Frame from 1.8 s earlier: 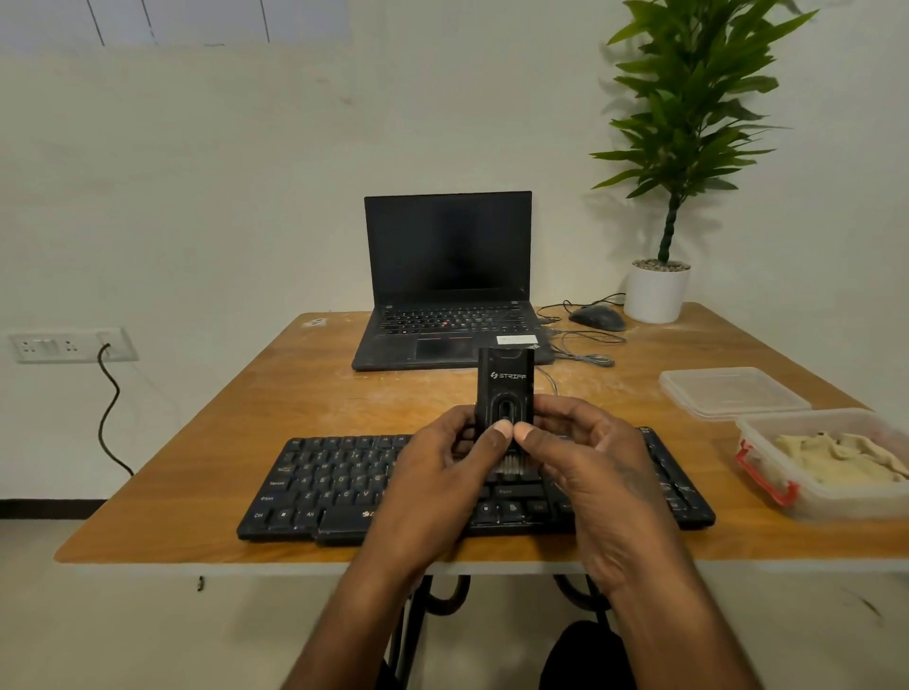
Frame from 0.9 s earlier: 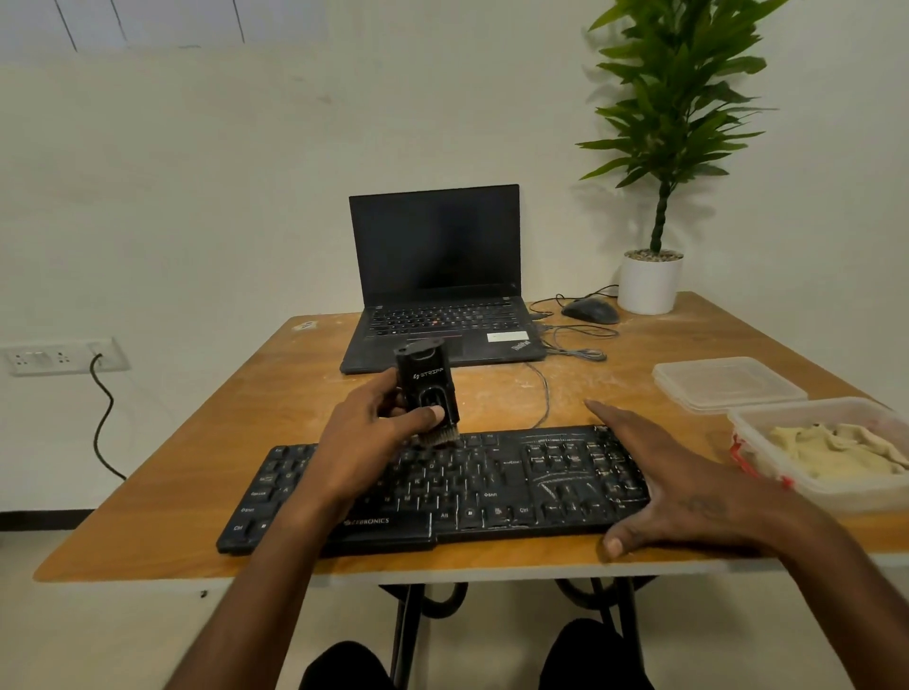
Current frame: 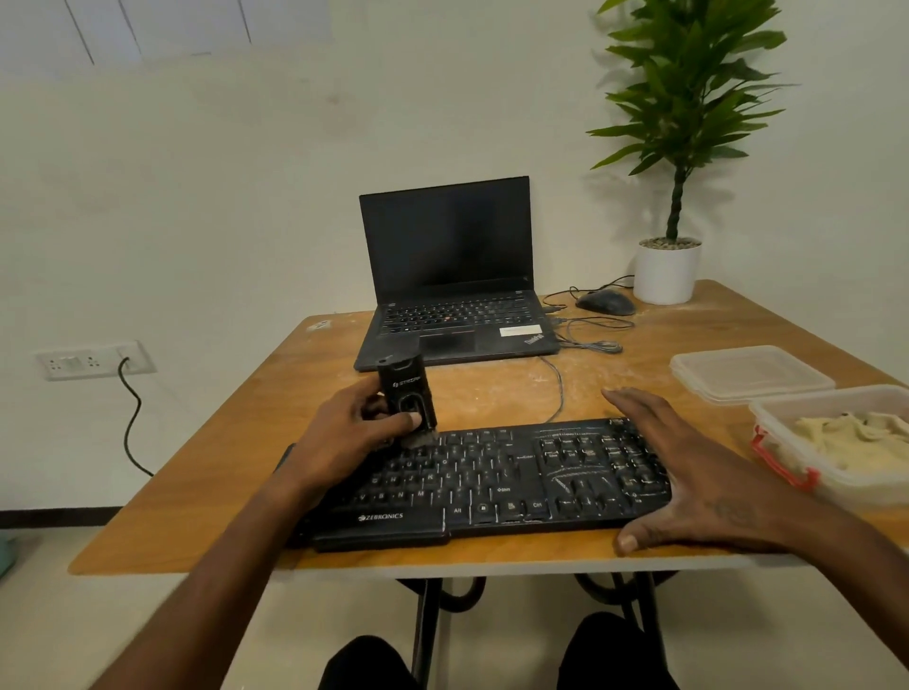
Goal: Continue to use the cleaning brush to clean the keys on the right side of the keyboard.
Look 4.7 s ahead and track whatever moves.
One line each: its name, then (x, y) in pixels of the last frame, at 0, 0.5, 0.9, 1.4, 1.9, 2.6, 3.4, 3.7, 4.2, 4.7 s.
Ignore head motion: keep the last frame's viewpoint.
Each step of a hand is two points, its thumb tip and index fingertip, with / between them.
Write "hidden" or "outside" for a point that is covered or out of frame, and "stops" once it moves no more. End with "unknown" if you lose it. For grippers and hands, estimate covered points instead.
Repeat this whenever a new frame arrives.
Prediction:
black cleaning brush: (408, 398) (491, 398) (513, 402) (451, 410) (470, 419) (436, 432) (439, 453) (534, 465) (503, 473) (489, 494)
left hand: (414, 415)/(410, 382) (497, 414)/(486, 367) (519, 426)/(507, 374) (459, 434)/(451, 383) (476, 445)/(469, 387) (441, 465)/(437, 407) (449, 489)/(444, 427) (532, 500)/(529, 434) (507, 509)/(501, 438) (495, 532)/(491, 485)

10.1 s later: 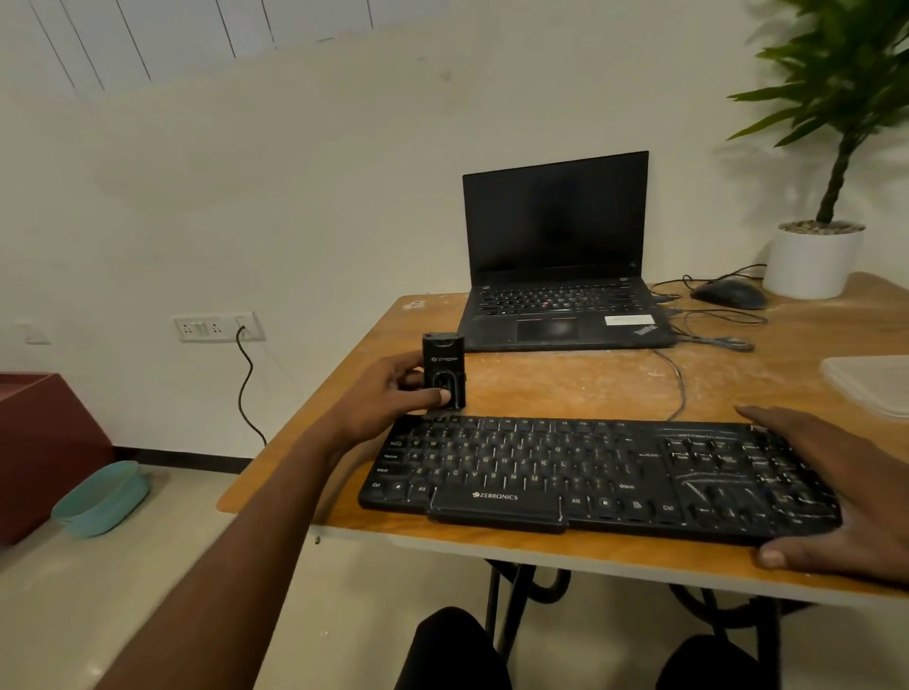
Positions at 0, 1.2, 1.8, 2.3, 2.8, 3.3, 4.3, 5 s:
black cleaning brush: hidden (542, 389) (662, 406) (665, 410) (647, 383) (686, 378) (663, 378) (644, 379)

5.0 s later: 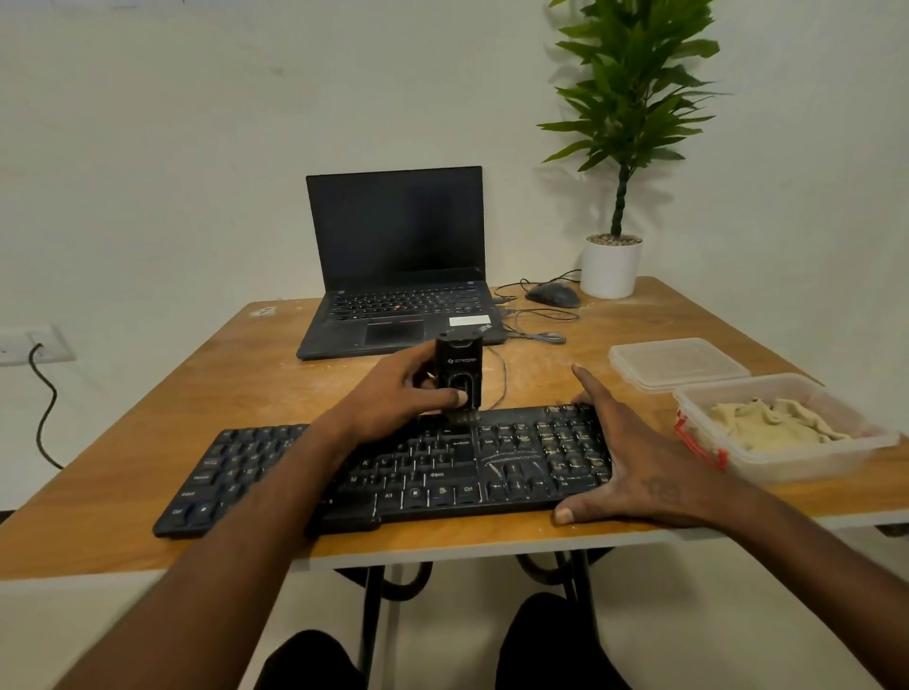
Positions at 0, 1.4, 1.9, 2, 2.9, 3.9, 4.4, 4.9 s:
black cleaning brush: (459, 374) (464, 388) (511, 396) (483, 396) (512, 412) (532, 435) (549, 443) (522, 423)
left hand: (461, 393)/(468, 346) (466, 408)/(472, 360) (512, 420)/(520, 365) (488, 418)/(491, 366) (513, 437)/(518, 382) (534, 464)/(540, 399) (547, 475)/(556, 411) (525, 451)/(528, 391)

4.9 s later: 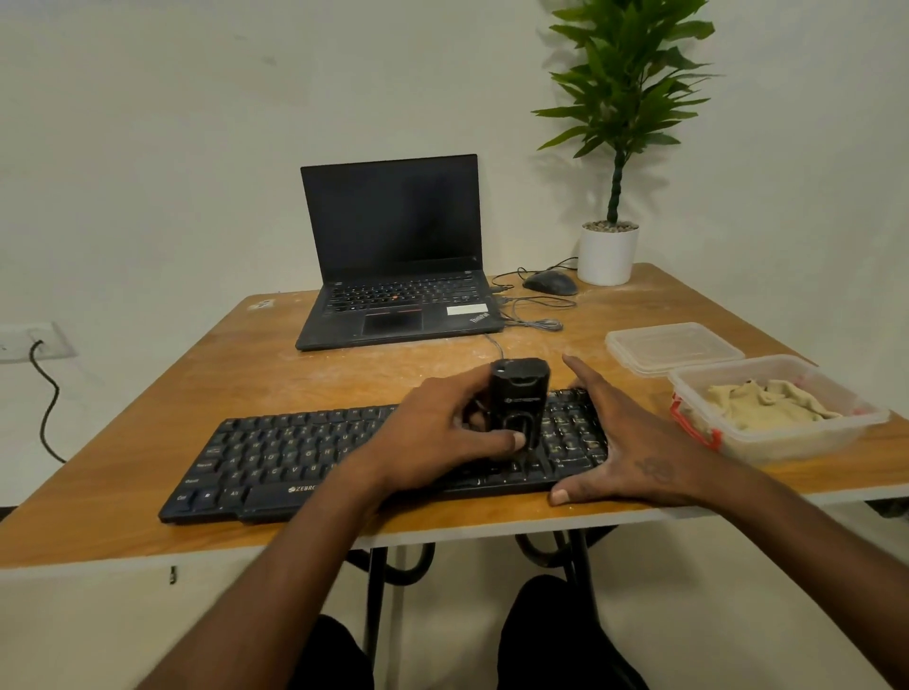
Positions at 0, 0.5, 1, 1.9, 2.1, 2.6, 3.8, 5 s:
black cleaning brush: (517, 407) (504, 383) (539, 386) (503, 405) (497, 392) (494, 377) (549, 361) (581, 354)
left hand: (520, 434)/(523, 375) (513, 406)/(512, 349) (543, 408)/(545, 349) (498, 426)/(513, 376) (501, 412)/(509, 357) (500, 396)/(501, 342) (549, 381)/(547, 329) (585, 373)/(582, 323)
right hand: (552, 503)/(559, 350) (555, 502)/(564, 351) (553, 500)/(562, 347) (554, 501)/(562, 350) (553, 502)/(562, 351) (553, 505)/(561, 352) (549, 502)/(563, 346) (578, 494)/(600, 343)

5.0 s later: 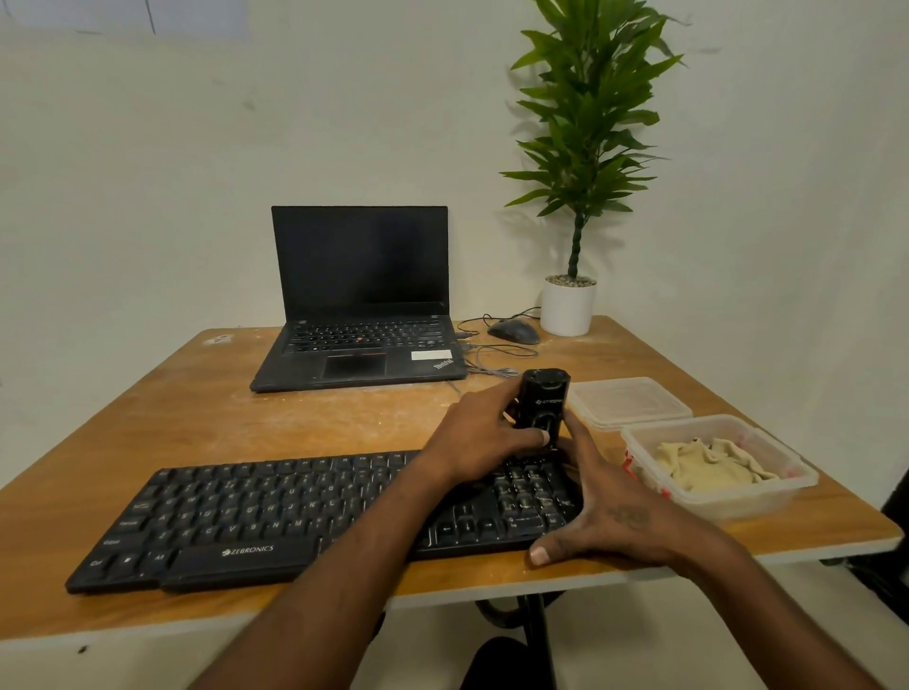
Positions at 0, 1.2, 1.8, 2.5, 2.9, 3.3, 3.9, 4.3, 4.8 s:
black cleaning brush: (540, 410) (519, 413) (477, 419) (472, 422) (543, 429) (502, 431) (481, 429) (561, 441) (508, 443)
left hand: (543, 428)/(541, 378) (523, 431)/(520, 382) (480, 438)/(479, 390) (477, 443)/(474, 390) (551, 450)/(546, 393) (508, 453)/(503, 396) (489, 450)/(487, 399) (567, 466)/(563, 412) (516, 466)/(513, 411)

